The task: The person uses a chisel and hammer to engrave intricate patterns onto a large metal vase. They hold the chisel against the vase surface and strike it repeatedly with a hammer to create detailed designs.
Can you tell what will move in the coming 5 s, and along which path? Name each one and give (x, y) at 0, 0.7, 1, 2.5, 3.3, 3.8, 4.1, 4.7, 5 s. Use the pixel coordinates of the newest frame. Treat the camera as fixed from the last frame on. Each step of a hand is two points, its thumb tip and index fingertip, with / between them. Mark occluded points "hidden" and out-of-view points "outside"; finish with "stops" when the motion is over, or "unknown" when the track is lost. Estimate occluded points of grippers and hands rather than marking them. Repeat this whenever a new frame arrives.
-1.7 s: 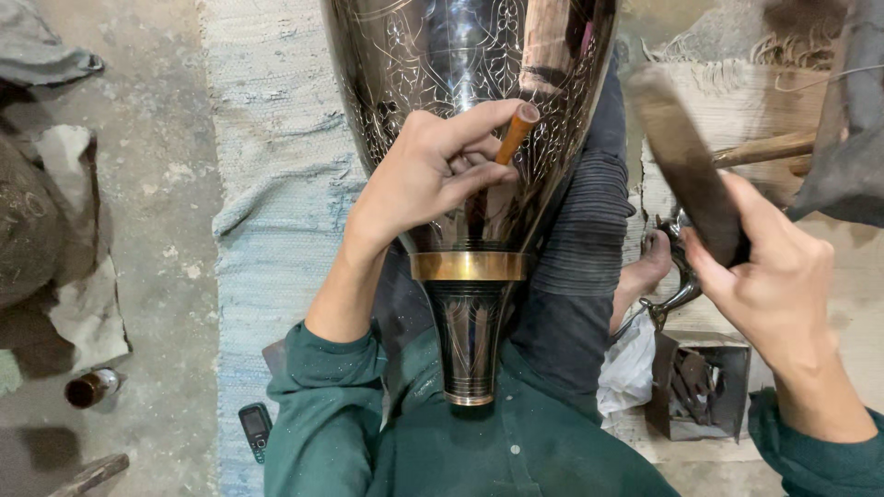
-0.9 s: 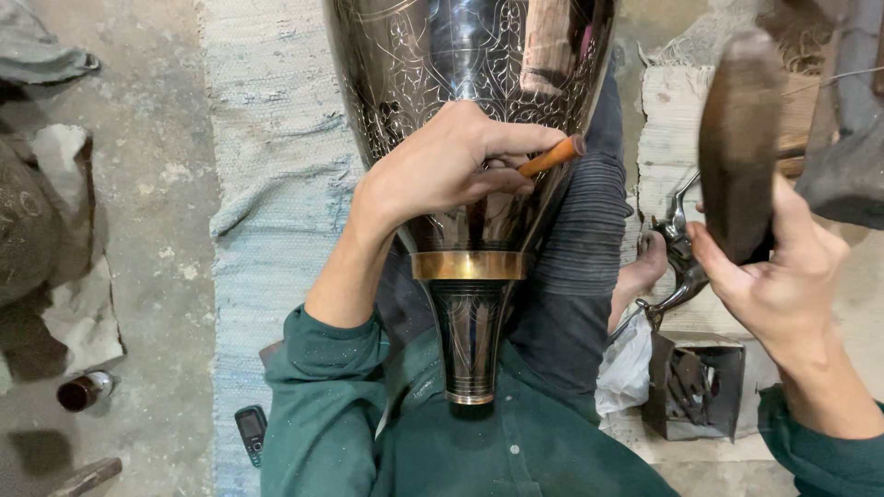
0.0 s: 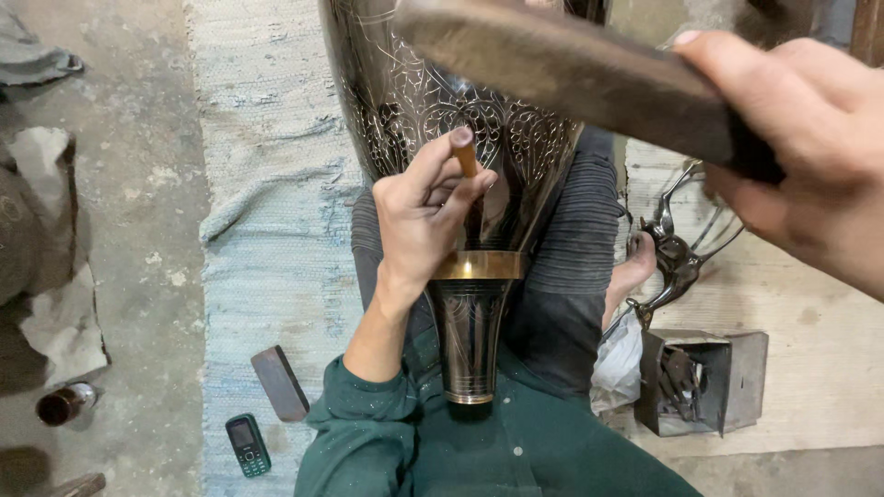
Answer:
orange-handled chisel: (466, 155) (453, 170) (443, 169) (493, 146) (573, 191) (566, 183) (559, 184) (555, 168) (546, 154)
dark wooden striking stick: (594, 83) (539, 123) (600, 133) (660, 100) (710, 231) (643, 226) (634, 245) (668, 234) (666, 196)
left hand: (482, 175)/(462, 131) (482, 184)/(458, 154) (473, 169)/(449, 150) (499, 170)/(491, 118) (541, 209)/(582, 184) (544, 206)/(582, 171) (537, 201)/(574, 169) (527, 185)/(575, 154) (529, 184)/(565, 135)
right hand: (723, 177)/(669, 71) (690, 126)/(618, 63) (722, 170)/(676, 81) (733, 168)/(719, 82) (662, 264)/(700, 231) (663, 261)/(693, 227) (640, 275)/(670, 240) (654, 259)/(685, 223) (672, 234)/(713, 192)

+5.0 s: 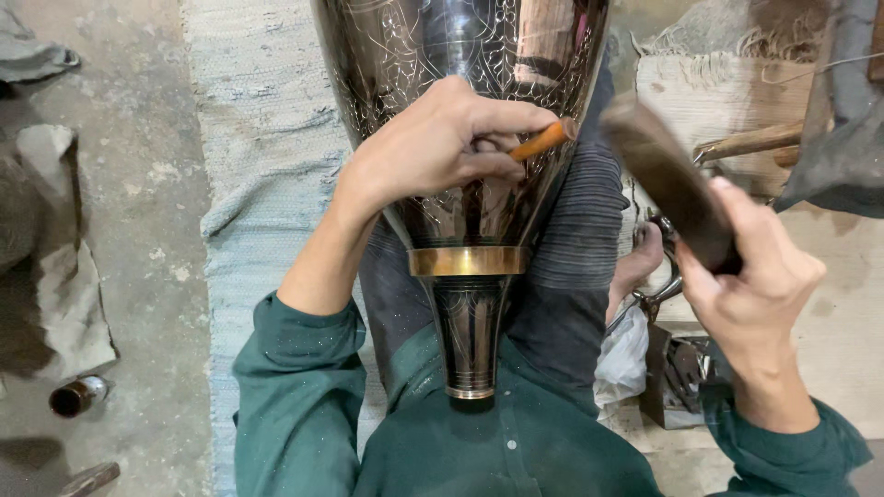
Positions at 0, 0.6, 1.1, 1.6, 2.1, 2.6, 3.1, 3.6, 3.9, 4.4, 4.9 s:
orange-handled chisel: (541, 141) (544, 169) (516, 129) (437, 144) (458, 130) (419, 171) (366, 156) (547, 134) (590, 129) (601, 140) (513, 146)
dark wooden striking stick: (671, 185) (641, 205) (717, 113) (546, 96) (591, 88) (437, 112) (569, 133) (649, 168) (644, 169) (728, 160) (634, 151)
large engraved metal vase: (464, 148) (464, 148) (464, 148) (464, 148) (464, 148) (464, 148) (451, 142) (474, 130) stops
left hand: (524, 173)/(561, 120) (514, 194)/(569, 155) (505, 161)/(523, 103) (466, 151)/(438, 125) (475, 160)/(461, 109) (449, 171)/(426, 167) (408, 154)/(382, 145) (545, 166)/(561, 112) (575, 160)/(600, 118) (574, 162)/(612, 128) (526, 150)/(521, 121)
right hand: (677, 225)/(721, 181) (659, 234)/(710, 199) (699, 199)/(723, 131) (674, 89)/(615, 8) (694, 127)/(655, 30) (647, 124)/(543, 57) (701, 165)/(661, 89) (682, 218)/(696, 164) (668, 227)/(681, 172) (700, 205)/(751, 155) (745, 189)/(743, 116)

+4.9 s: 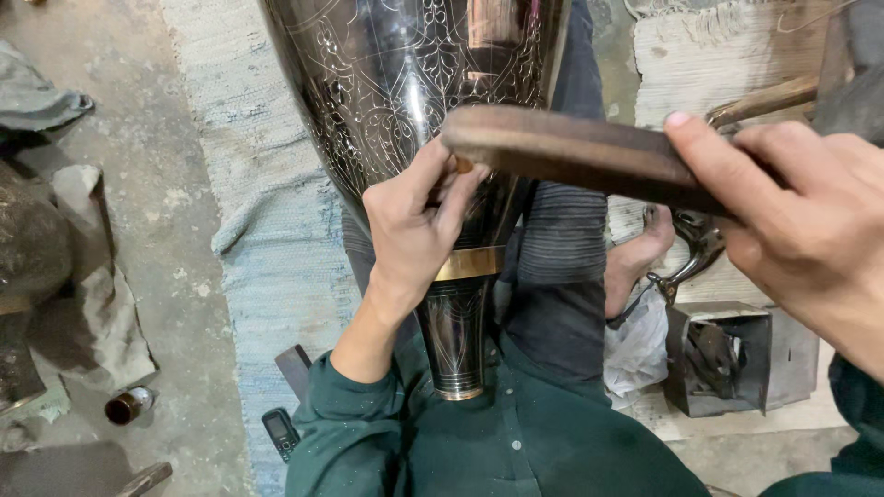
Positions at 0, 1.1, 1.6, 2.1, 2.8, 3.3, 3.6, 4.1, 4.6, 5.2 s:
orange-handled chisel: (463, 164) (548, 158) (555, 134) (566, 163) (525, 128) (547, 149) (515, 128) (454, 139) (445, 143) (459, 138)
dark wooden striking stick: (591, 157) (649, 205) (605, 222) (701, 196) (715, 134) (649, 197) (672, 119) (572, 79) (601, 107) (563, 97)
left hand: (479, 166)/(465, 139) (526, 189)/(554, 148) (533, 168)/(576, 114) (528, 187)/(583, 150) (511, 167)/(523, 114) (521, 171)/(565, 134) (507, 157)/(512, 105) (473, 157)/(453, 119) (472, 152)/(445, 121) (478, 153)/(458, 126)
right hand: (723, 188)/(699, 113) (670, 246)/(702, 198) (625, 268)/(642, 220) (647, 249)/(693, 213) (703, 217)/(722, 151) (668, 238)/(701, 195) (712, 190)/(736, 113) (718, 144)/(683, 60) (709, 159)/(672, 75) (728, 127)/(673, 68)

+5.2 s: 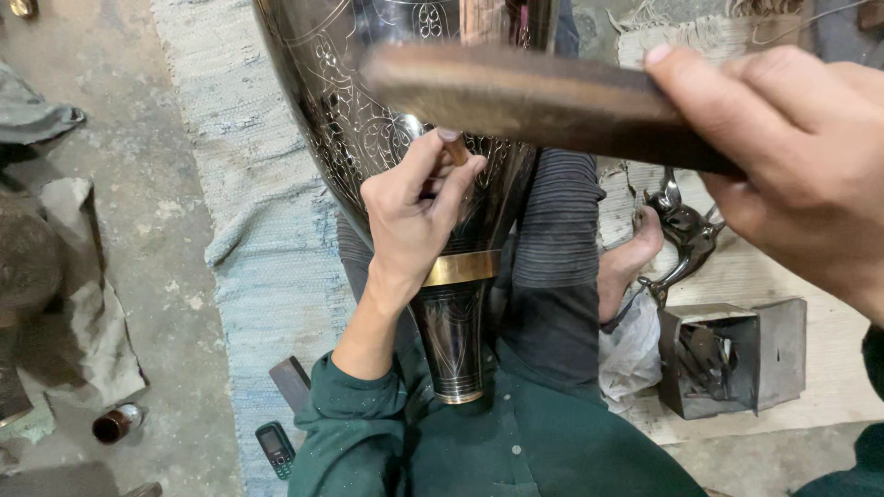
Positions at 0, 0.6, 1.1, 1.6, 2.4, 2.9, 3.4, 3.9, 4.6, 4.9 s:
orange-handled chisel: (456, 148) (452, 161) (515, 140) (551, 154) (524, 149) (542, 165) (500, 164) (482, 159) (453, 165) (441, 167)
dark wooden striking stick: (555, 106) (545, 112) (647, 162) (704, 187) (631, 188) (713, 171) (631, 171) (604, 142) (518, 178) (594, 137)
left hand: (474, 162)/(455, 136) (474, 162)/(451, 159) (513, 169)/(512, 136) (532, 191)/(551, 154) (513, 182)/(539, 123) (526, 190)/(563, 141) (500, 184)/(517, 128) (490, 180)/(483, 135) (455, 195)/(449, 197) (465, 169)/(447, 154)
right hand: (713, 133)/(658, 78) (710, 140)/(680, 71) (722, 216)/(736, 137) (682, 241)/(721, 194) (647, 242)/(669, 191) (676, 248)/(713, 192) (714, 213)/(734, 135) (694, 202)/(679, 109) (697, 198)/(630, 133) (714, 192)/(667, 113)

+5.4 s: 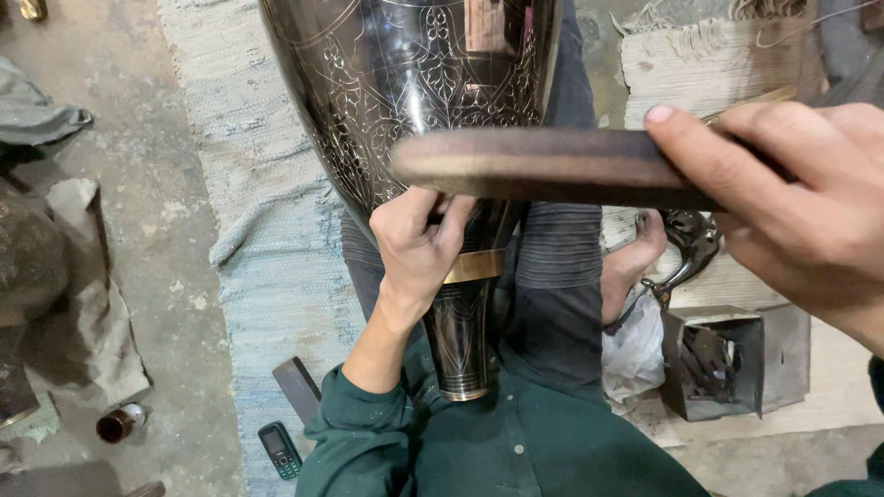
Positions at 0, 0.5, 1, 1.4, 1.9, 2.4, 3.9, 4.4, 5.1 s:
orange-handled chisel: (459, 174) (478, 171) (549, 178) (554, 181) (561, 199) (566, 160) (485, 163) (485, 160) (533, 146)
dark wooden striking stick: (559, 166) (624, 139) (647, 216) (643, 215) (675, 241) (640, 251) (609, 109) (605, 138) (685, 162)
left hand: (470, 185)/(453, 189) (489, 188)/(480, 150) (526, 208)/(548, 169) (532, 210)/(547, 176) (529, 224)/(549, 199) (542, 188)/(589, 138) (496, 177)/(484, 149) (499, 169)/(478, 157) (526, 179)/(529, 146)
right hand: (699, 177)/(661, 119) (715, 205)/(707, 117) (676, 257)/(706, 214) (663, 265)/(699, 223) (624, 289)/(660, 248) (611, 303)/(651, 262) (690, 172)/(682, 105) (710, 159)/(695, 93) (714, 218)/(739, 150)

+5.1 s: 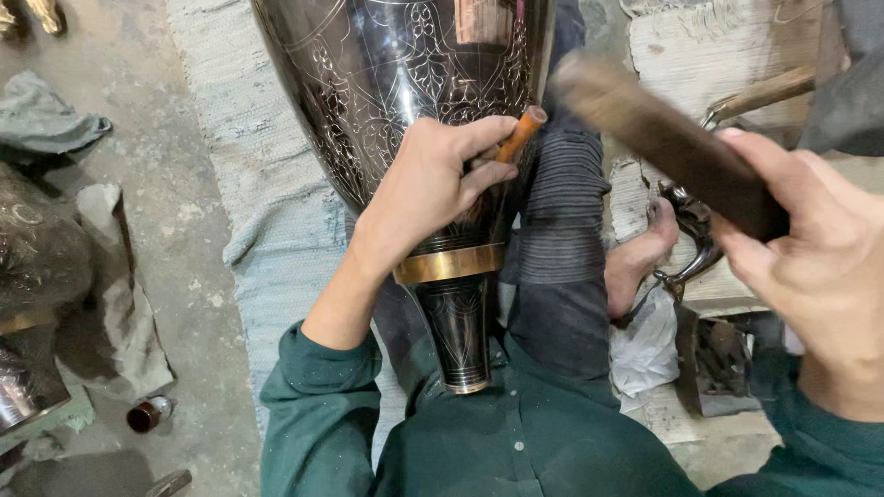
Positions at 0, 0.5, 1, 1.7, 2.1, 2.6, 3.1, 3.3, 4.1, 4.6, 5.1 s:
orange-handled chisel: (518, 137) (553, 157) (555, 167) (432, 77) (445, 105) (452, 100) (482, 108) (487, 116) (509, 139) (513, 150) (503, 156)
dark wooden striking stick: (674, 146) (711, 212) (678, 208) (764, 253) (737, 200) (650, 81) (685, 66) (612, 81) (681, 96) (632, 112) (590, 140)
left hand: (513, 171)/(514, 138) (526, 191)/(553, 152) (528, 195)/(550, 163) (460, 115)/(436, 41) (465, 137)/(444, 72) (466, 132)/(445, 60) (482, 146)/(482, 74) (485, 151)/(492, 81) (489, 167)/(525, 113) (484, 180)/(528, 131) (495, 183)/(527, 136)
right hand: (709, 203)/(729, 130) (647, 263)/(688, 230) (631, 271)/(667, 221) (664, 268)/(732, 229) (623, 264)/(639, 240) (664, 153)/(698, 108) (677, 129)/(698, 71) (672, 146)/(688, 104) (649, 175)/(683, 154) (634, 189)/(664, 159) (625, 213)/(640, 183)

